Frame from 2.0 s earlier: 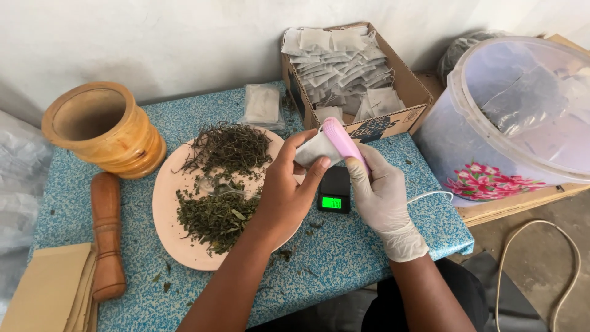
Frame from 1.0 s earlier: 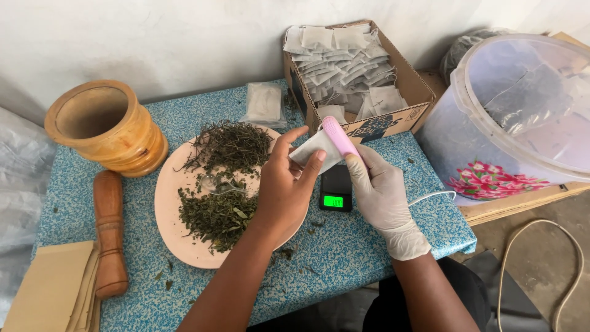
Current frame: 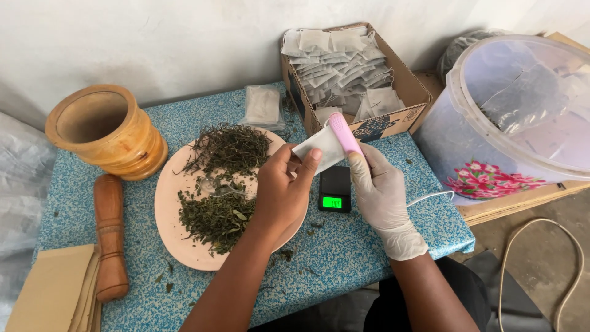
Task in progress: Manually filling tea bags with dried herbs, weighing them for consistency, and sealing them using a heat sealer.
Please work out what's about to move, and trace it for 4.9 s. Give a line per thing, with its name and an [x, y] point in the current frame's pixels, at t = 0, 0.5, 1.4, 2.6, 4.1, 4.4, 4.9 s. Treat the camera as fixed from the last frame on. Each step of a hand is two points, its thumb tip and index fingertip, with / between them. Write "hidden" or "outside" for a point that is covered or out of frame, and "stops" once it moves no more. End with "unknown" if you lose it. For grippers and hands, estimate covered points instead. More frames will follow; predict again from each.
left hand: [316, 151]/[311, 159] [315, 151]/[308, 150] [307, 149]/[308, 152] [311, 156]/[310, 145] [322, 158]/[310, 139] [325, 162]/[305, 132] [327, 161]/[308, 133]

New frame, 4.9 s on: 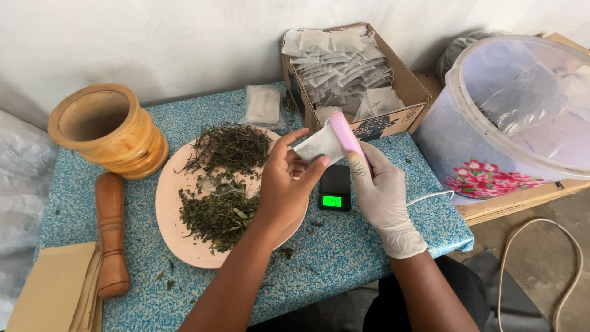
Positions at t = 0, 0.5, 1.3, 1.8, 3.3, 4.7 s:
left hand: [327, 159]/[308, 131] [323, 157]/[316, 150] [323, 155]/[318, 154] [323, 155]/[319, 154] [327, 156]/[323, 154] [323, 157]/[317, 153]

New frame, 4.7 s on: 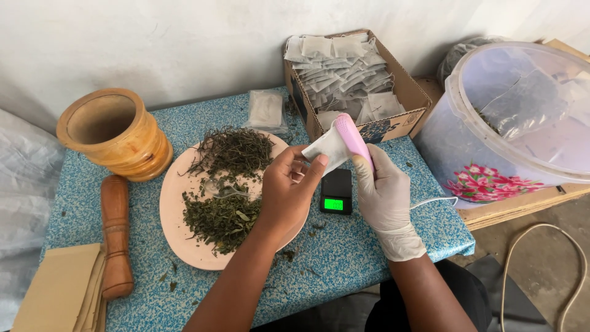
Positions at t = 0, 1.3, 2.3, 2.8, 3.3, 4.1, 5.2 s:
filled white tea bag: [328, 149] [328, 149] [328, 150] [326, 153] [321, 157] [320, 174] [329, 153]
pink heat sealer: [358, 147] [358, 146] [358, 147] [355, 148] [346, 153] [343, 170] [381, 192]
left hand: [325, 161]/[319, 156] [322, 159]/[317, 155] [322, 150]/[324, 155] [306, 149]/[320, 166] [317, 156]/[309, 143] [311, 156]/[316, 165] [320, 158]/[321, 154]
right hand: [357, 155]/[360, 146] [362, 154]/[358, 146] [366, 151]/[351, 169] [363, 152]/[351, 176] [352, 159]/[342, 155] [351, 158]/[344, 190] [346, 167]/[349, 163]

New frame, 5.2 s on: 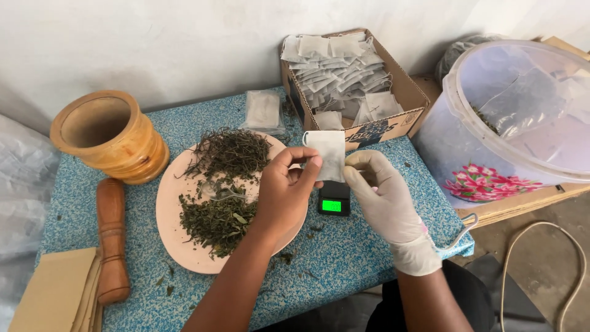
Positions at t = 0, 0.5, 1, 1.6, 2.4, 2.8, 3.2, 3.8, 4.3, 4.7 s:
filled white tea bag: [326, 155] [336, 111] [330, 108] [326, 111] [321, 115] stops
clear plastic pack of empty tea bags: [263, 111] [263, 111] [263, 111] [263, 111] [257, 109] [258, 105] [242, 93] [192, 119] [184, 116] [192, 115]
left hand: [318, 160]/[319, 157] [340, 133]/[332, 110] [335, 122]/[326, 112] [305, 111]/[306, 103] [225, 132]/[231, 113] [211, 147]/[221, 122] [206, 138]/[203, 112] [175, 122]/[179, 116] [186, 123]/[170, 107] [191, 123]/[179, 104]
right hand: [344, 169]/[346, 165] [349, 119]/[347, 116] [339, 108]/[334, 105] [307, 104]/[306, 101] [269, 129]/[269, 124] [274, 118]/[280, 116] [273, 103]/[272, 108] [239, 135]/[226, 137] [220, 136]/[218, 129] [219, 140]/[227, 142]

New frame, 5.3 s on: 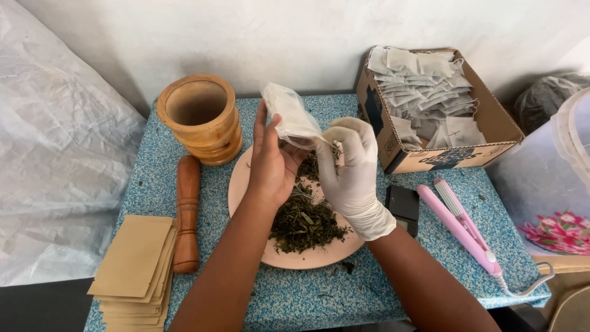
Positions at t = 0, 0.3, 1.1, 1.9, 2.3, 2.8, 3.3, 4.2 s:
clear plastic pack of empty tea bags: [291, 114] [290, 116] [297, 114] [345, 94] [338, 119] stops
empty white drawstring tea bag: hidden [355, 114] [327, 110] [349, 113] [347, 106] [292, 138] [280, 169] [282, 170]
left hand: [275, 116]/[263, 101] [270, 116]/[263, 104] [295, 119]/[304, 115] [334, 120]/[337, 107] [331, 115]/[332, 103] [285, 128]/[288, 129] [277, 162]/[278, 155] [283, 174]/[281, 173]
right hand: [317, 136]/[322, 140] [381, 119]/[381, 116] [342, 127]/[347, 127] [348, 131]/[353, 131] [353, 125]/[355, 125] [305, 156]/[299, 154] [321, 203]/[320, 195] [324, 205]/[324, 198]

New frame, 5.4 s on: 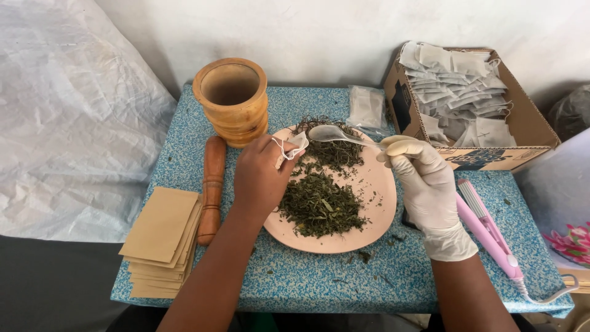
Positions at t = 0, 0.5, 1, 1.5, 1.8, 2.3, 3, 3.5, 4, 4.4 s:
empty white drawstring tea bag: [294, 147] [297, 147] [314, 158] [323, 176] [320, 177] [301, 165] [281, 133] [292, 140] [298, 145] [298, 145]
clear plastic spoon: [352, 139] [340, 150] [341, 160] [346, 171] [344, 174] [346, 159] [304, 162] [327, 182] [341, 198] [332, 197]
left hand: [294, 151]/[293, 148] [293, 152]/[293, 147] [320, 166]/[326, 137] [340, 204]/[333, 142] [331, 197]/[330, 153] [306, 178]/[308, 144] [295, 143]/[271, 114] [307, 152]/[285, 119] [313, 157]/[293, 122] [312, 156]/[293, 124]
right hand: [392, 154]/[388, 152] [381, 160]/[376, 159] [378, 164]/[369, 160] [361, 174]/[353, 173] [362, 175]/[353, 172] [385, 155]/[380, 151] [314, 147]/[316, 148] [355, 158]/[341, 162] [362, 171]/[347, 176] [353, 173]/[341, 177]

